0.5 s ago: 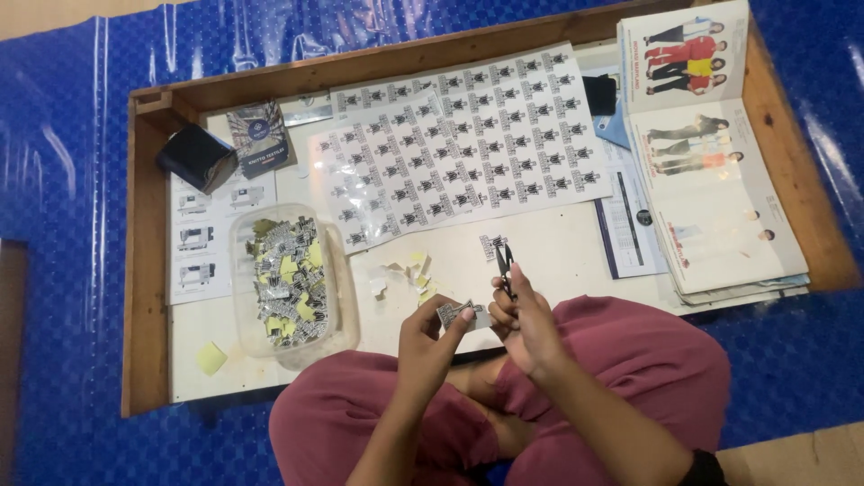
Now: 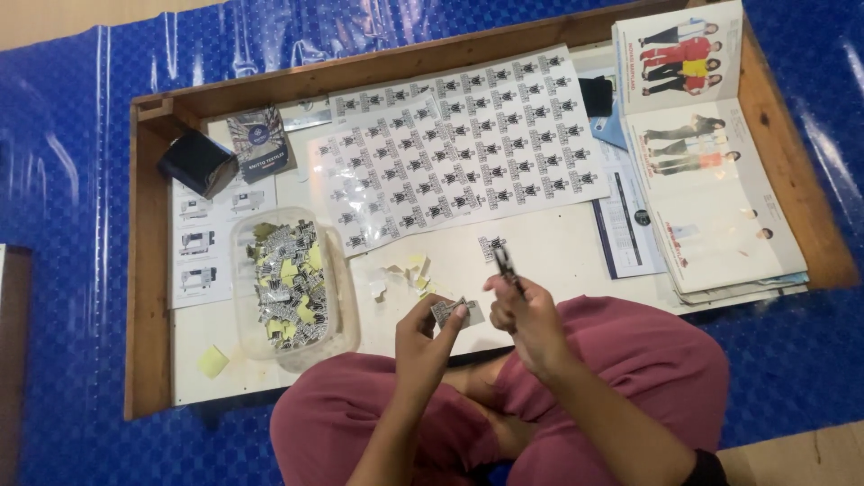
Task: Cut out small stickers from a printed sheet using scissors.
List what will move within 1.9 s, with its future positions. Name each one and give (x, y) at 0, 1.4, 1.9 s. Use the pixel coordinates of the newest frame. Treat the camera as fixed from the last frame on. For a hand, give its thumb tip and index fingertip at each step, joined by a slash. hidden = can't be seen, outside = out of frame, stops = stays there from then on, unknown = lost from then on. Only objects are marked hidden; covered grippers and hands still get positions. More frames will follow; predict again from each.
small black scissors: (508, 267) (465, 310) (464, 309)
black-and-white printed sticker piece: (455, 313) (438, 318) (437, 319)
right hand: (497, 283)/(488, 292) (473, 310)/(490, 339) (473, 312)/(488, 337)

